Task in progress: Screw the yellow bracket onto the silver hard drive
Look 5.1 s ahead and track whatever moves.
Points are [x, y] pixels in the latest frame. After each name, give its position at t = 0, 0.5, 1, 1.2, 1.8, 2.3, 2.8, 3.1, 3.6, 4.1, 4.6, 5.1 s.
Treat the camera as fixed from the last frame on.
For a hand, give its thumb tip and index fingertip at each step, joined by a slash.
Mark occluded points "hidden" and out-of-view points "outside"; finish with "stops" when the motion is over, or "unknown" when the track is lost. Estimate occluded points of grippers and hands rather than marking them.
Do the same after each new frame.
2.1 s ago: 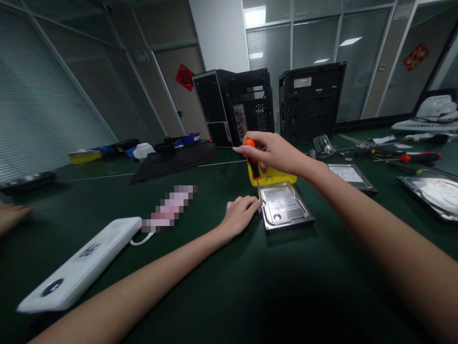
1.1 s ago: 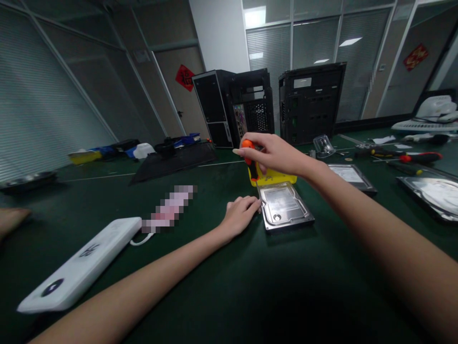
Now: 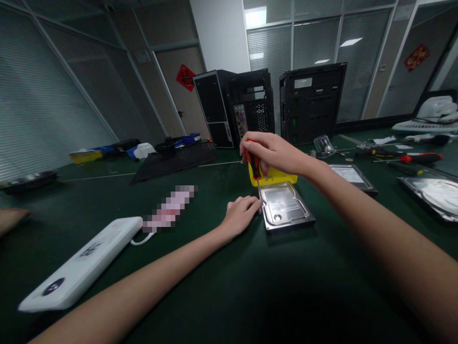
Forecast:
right hand: [245, 146]/[245, 157] [241, 154]/[243, 156] [242, 149]/[243, 156] [246, 148]/[239, 147] [241, 153]/[247, 156] [242, 155]/[245, 153] [245, 147]/[244, 157] [243, 148]/[244, 155] [243, 151]/[251, 157] [243, 152]/[246, 153] [245, 151]/[239, 142] [246, 145]/[252, 156]

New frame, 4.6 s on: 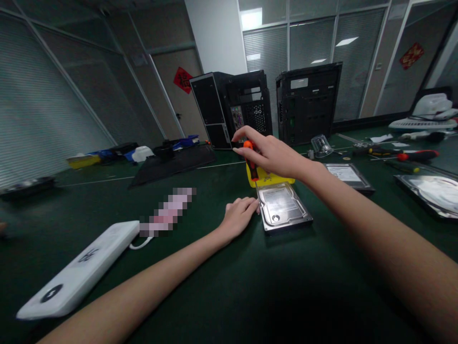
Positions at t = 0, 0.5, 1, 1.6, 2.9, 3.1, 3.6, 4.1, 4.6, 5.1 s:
orange and black screwdriver: [253, 167] [252, 168] [252, 166] [257, 151] [301, 187] stops
right hand: [241, 153]/[236, 145] [242, 147]/[248, 159] [239, 160]/[239, 153] [249, 135]/[250, 129] [284, 184]/[289, 186] [283, 184]/[289, 187] [283, 184]/[288, 187] [283, 183]/[287, 185] stops

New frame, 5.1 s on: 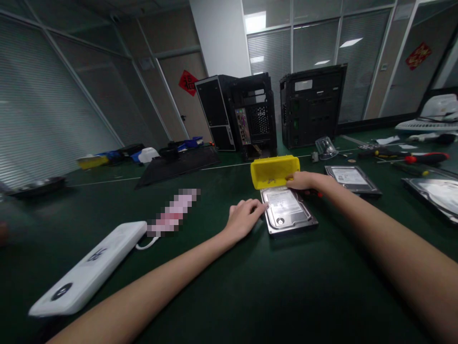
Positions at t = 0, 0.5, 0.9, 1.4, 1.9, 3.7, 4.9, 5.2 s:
orange and black screwdriver: [307, 189] [305, 188] [302, 187] [299, 183] [298, 181] [301, 184] [262, 164] [261, 165]
right hand: [287, 185]/[289, 187] [287, 184]/[286, 181] [287, 182]/[286, 181] [288, 181]/[285, 181] [288, 181]/[285, 178] [287, 177]/[282, 174] [252, 151]/[249, 150] [251, 154]/[248, 152]

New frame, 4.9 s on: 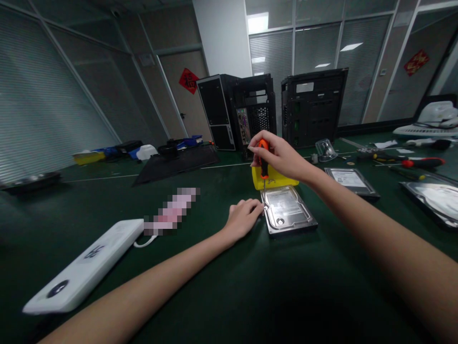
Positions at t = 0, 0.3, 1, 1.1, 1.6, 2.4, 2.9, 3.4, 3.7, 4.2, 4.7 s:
orange and black screwdriver: [264, 164] [263, 165] [258, 169] [258, 169] [260, 167] [263, 167] [260, 169] [257, 168] stops
right hand: [255, 151]/[252, 150] [254, 153]/[251, 152] [246, 162]/[243, 155] [247, 158]/[243, 154] [248, 159]/[249, 153] [248, 156]/[257, 156] [254, 155]/[249, 155] [247, 159]/[246, 161] [245, 172]/[241, 171] [246, 171]/[249, 170] [248, 169]/[246, 170]

